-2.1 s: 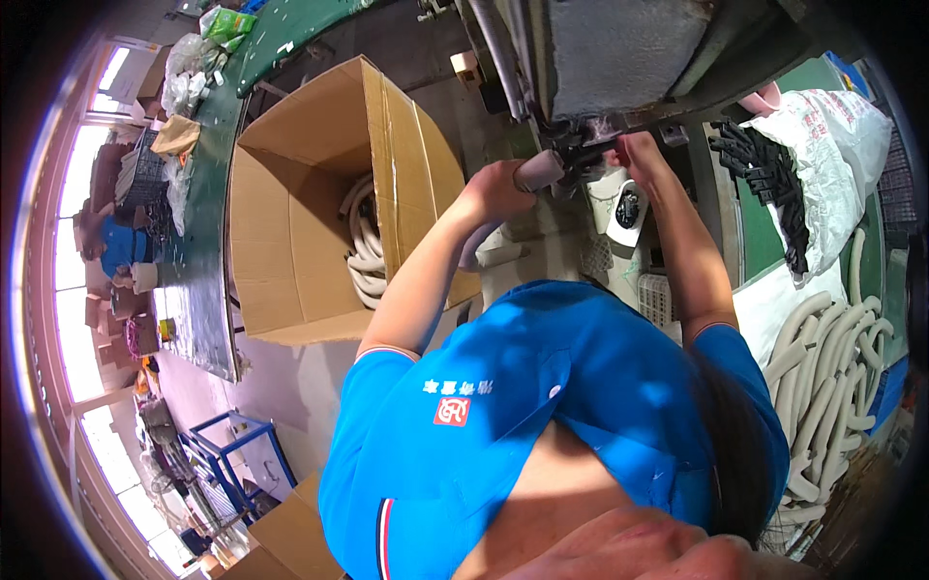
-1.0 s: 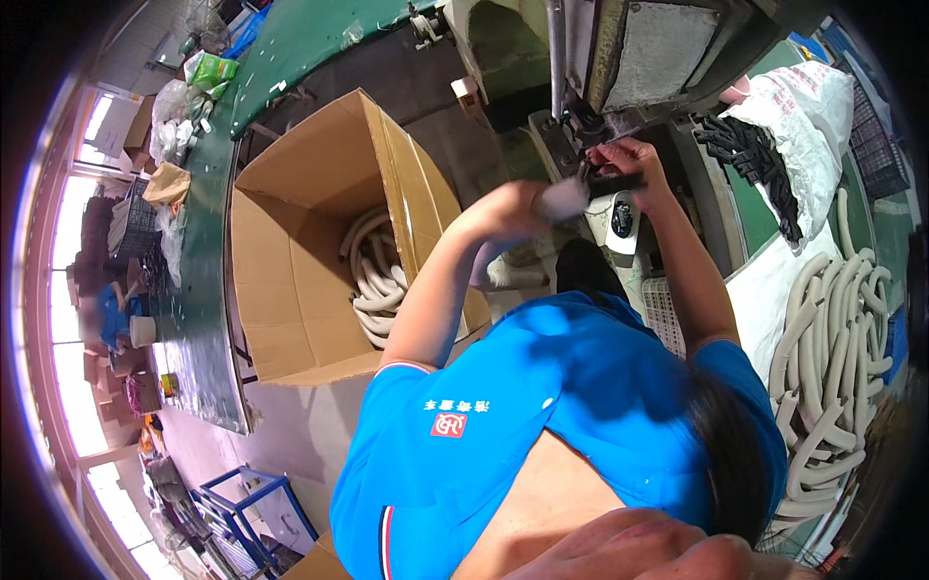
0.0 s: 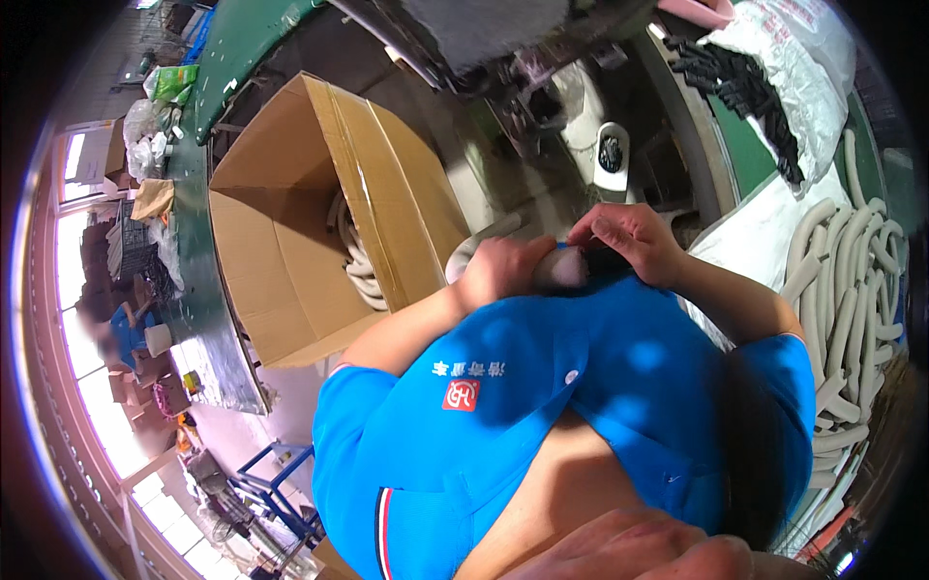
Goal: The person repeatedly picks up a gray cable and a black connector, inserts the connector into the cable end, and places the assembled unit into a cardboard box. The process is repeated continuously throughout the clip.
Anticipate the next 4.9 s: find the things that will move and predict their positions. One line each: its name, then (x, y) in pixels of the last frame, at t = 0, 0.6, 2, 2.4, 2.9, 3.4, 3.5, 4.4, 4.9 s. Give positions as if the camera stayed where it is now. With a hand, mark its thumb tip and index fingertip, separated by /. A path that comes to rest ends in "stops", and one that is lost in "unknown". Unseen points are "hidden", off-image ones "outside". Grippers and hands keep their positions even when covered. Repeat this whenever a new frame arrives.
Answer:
curved gray foam-covered tube: (463, 260) (622, 217) (661, 214) (647, 183) (589, 191) (589, 187) (585, 192) (527, 226) (535, 227)
black plastic connector: (604, 261) (378, 163) (721, 120) (681, 134) (644, 147) (611, 155) (604, 157) (532, 179) (553, 189)
black plastic connector: hidden hidden hidden hidden hidden (659, 138) (654, 143) (573, 191) (599, 170)
left hand: (545, 288)/(547, 256) (443, 203)/(442, 182) (664, 246)/(666, 157) (647, 215)/(643, 161) (600, 211)/(587, 179) (593, 213)/(585, 175) (588, 217)/(579, 179) (534, 244)/(526, 212) (519, 263)/(512, 222)
right hand: (591, 221)/(577, 238) (686, 186)/(662, 174) (663, 232)/(683, 188) (661, 161)/(669, 174) (698, 87)/(698, 84) (657, 125)/(649, 126) (646, 129)/(648, 132) (568, 159)/(594, 169) (584, 132)/(617, 147)

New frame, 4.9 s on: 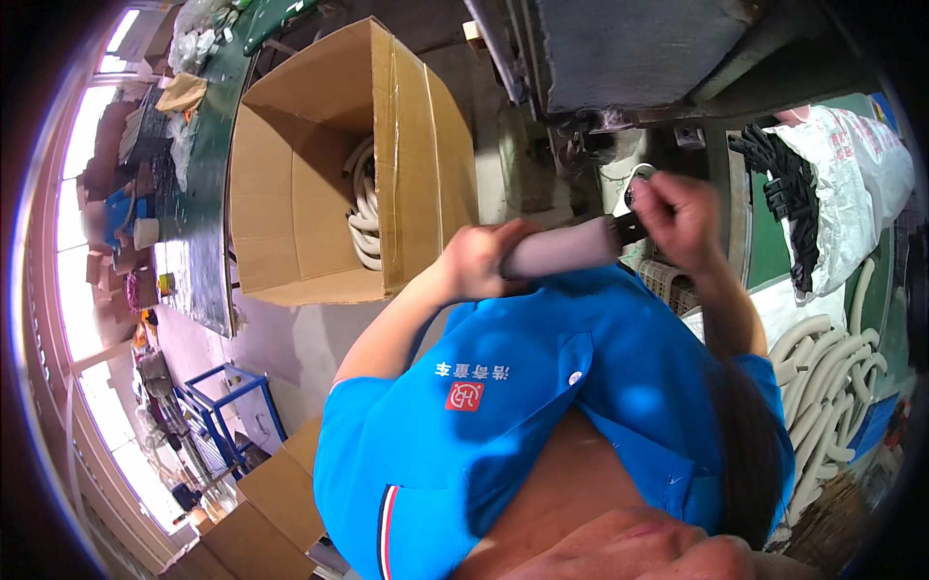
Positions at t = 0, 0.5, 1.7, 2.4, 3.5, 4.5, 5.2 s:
curved gray foam-covered tube: (552, 252) (576, 304) (502, 184) (507, 184) (544, 146) (228, 279) hidden
black plastic connector: (581, 222) (596, 236) (558, 208) hidden (527, 200) (225, 178) hidden
black plastic connector: (633, 226) (676, 288) (595, 128) (593, 137) (609, 123) (192, 258) hidden
left hand: (526, 280)/(532, 240) (545, 317)/(528, 303) (484, 225)/(478, 201) (487, 219)/(482, 198) (523, 165)/(524, 132) (227, 307)/(203, 315) (385, 211)/(369, 177)
right hand: (634, 187)/(658, 211) (678, 247)/(705, 263) (589, 99)/(592, 77) (595, 111)/(595, 89) (609, 105)/(614, 127) (612, 125)/(616, 123) (620, 122)/(615, 122)

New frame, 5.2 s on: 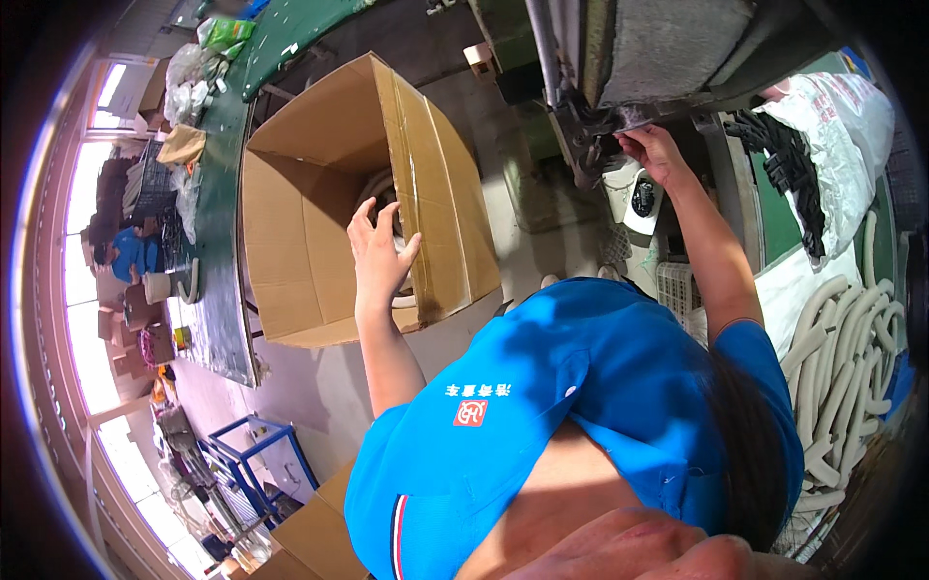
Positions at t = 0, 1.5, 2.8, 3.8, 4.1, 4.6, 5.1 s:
curved gray foam-covered tube: hidden hidden hidden (731, 246) (611, 253) (601, 234) (586, 226)
left hand: (414, 237)/(394, 205) (439, 305)/(419, 280) (470, 284)/(464, 260) (734, 278)/(743, 235) (617, 272)/(626, 228) (588, 264)/(585, 223) (577, 255)/(569, 218)
right hand: (624, 127)/(620, 128) (595, 137)/(593, 132) (661, 141)/(669, 134) (704, 273)/(730, 249) (776, 195)/(778, 198) (781, 177)/(794, 185) (722, 168)/(703, 173)

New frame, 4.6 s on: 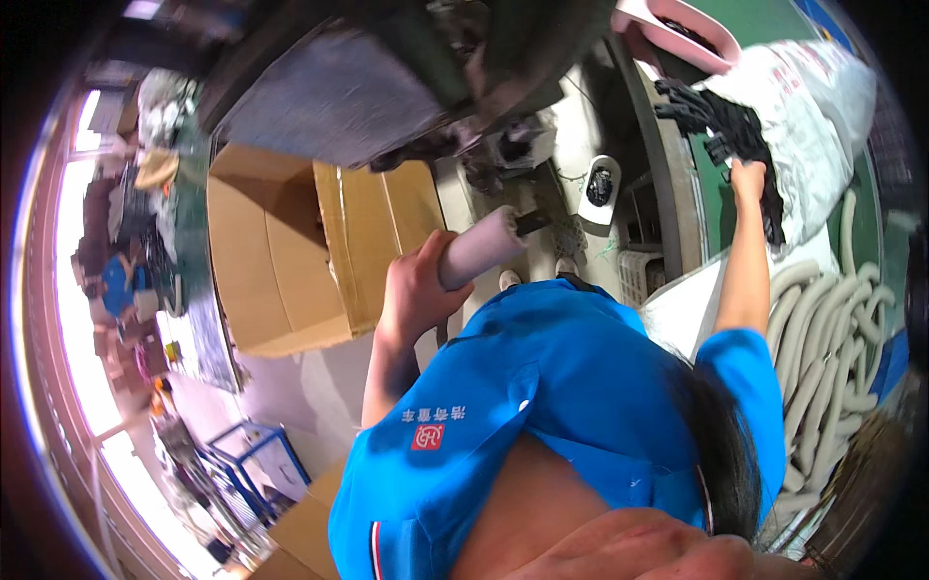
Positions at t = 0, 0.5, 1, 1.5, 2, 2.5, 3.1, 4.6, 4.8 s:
curved gray foam-covered tube: (476, 251) (460, 245) (442, 261) (436, 209) (440, 178) (447, 176) (448, 172) (400, 306) (480, 287)
black plastic connector: hidden (556, 190) (511, 212) (485, 161) (504, 134) (520, 134) (519, 128) (520, 323) (531, 277)
left hand: (467, 281)/(457, 243) (455, 273)/(440, 241) (440, 293)/(427, 263) (432, 242)/(417, 211) (427, 207)/(423, 190) (421, 205)/(422, 187) (424, 207)/(422, 187) (478, 327)/(478, 308) (479, 292)/(468, 271)
right hand: (730, 153)/(748, 160) (583, 167)/(565, 175) (531, 185)/(514, 194) (497, 130)/(501, 133) (516, 114)/(518, 126) (509, 137)/(513, 140) (529, 124)/(529, 117) (509, 285)/(503, 308) (593, 212)/(542, 213)

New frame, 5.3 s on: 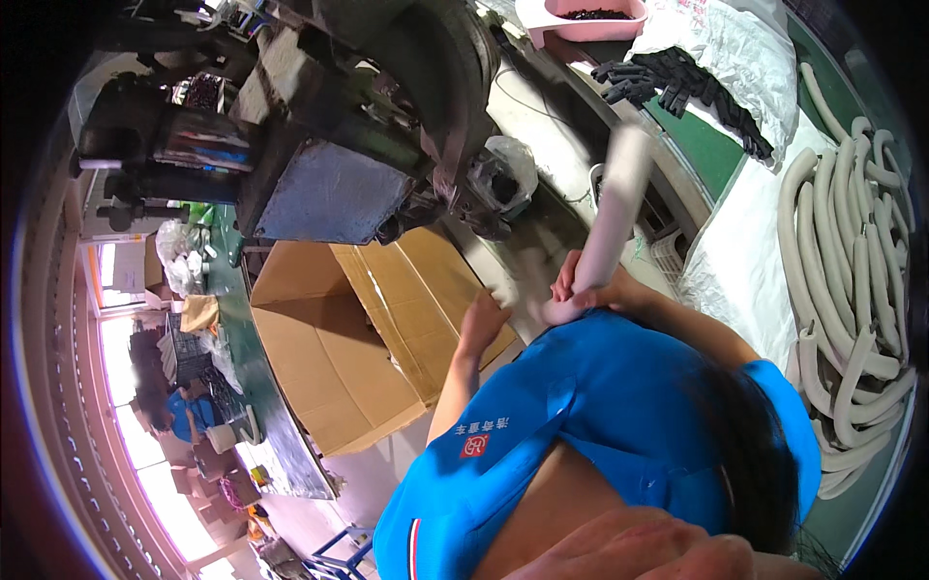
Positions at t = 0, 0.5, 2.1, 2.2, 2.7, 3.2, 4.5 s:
curved gray foam-covered tube: (595, 261) (605, 273) (544, 272) (546, 271) (538, 266) (534, 303) (450, 290)
black plastic connector: hidden hidden hidden hidden (584, 186) (556, 251) (513, 167)
left hand: (503, 298)/(498, 285) (632, 286)/(605, 222) (562, 289)/(547, 258) (562, 285)/(548, 257) (557, 281)/(537, 257) (540, 320)/(528, 297) (476, 251)/(471, 234)
right hand: (581, 308)/(573, 288) (575, 350)/(555, 291) (635, 92)/(631, 82) (640, 91)/(638, 85) (588, 170)/(584, 170) (558, 233)/(550, 227) (519, 185)/(520, 177)

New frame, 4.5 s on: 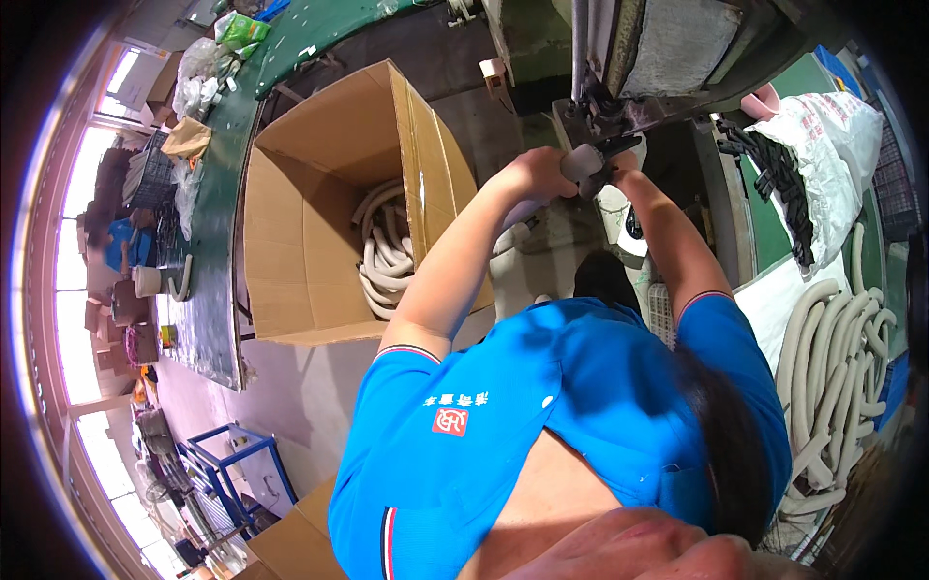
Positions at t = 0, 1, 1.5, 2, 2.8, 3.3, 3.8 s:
curved gray foam-covered tube: (515, 215) (466, 244) (304, 279) hidden hidden hidden hidden
black plastic connector: (620, 145) (586, 205) (167, 293) hidden hidden hidden hidden
curved gray foam-covered tube: hidden hidden hidden hidden (725, 294) (640, 248) (649, 235)
left hand: (569, 192)/(564, 176) (507, 238)/(522, 213) (257, 311)/(239, 303) (381, 202)/(373, 167) (703, 301)/(722, 262) (629, 272)/(624, 240) (642, 262)/(637, 232)
right hand: (600, 164)/(604, 159) (619, 139)/(616, 138) (630, 146)/(627, 151) (730, 340)/(742, 334) (707, 300)/(728, 272) (792, 244)/(797, 246) (768, 195)/(754, 198)

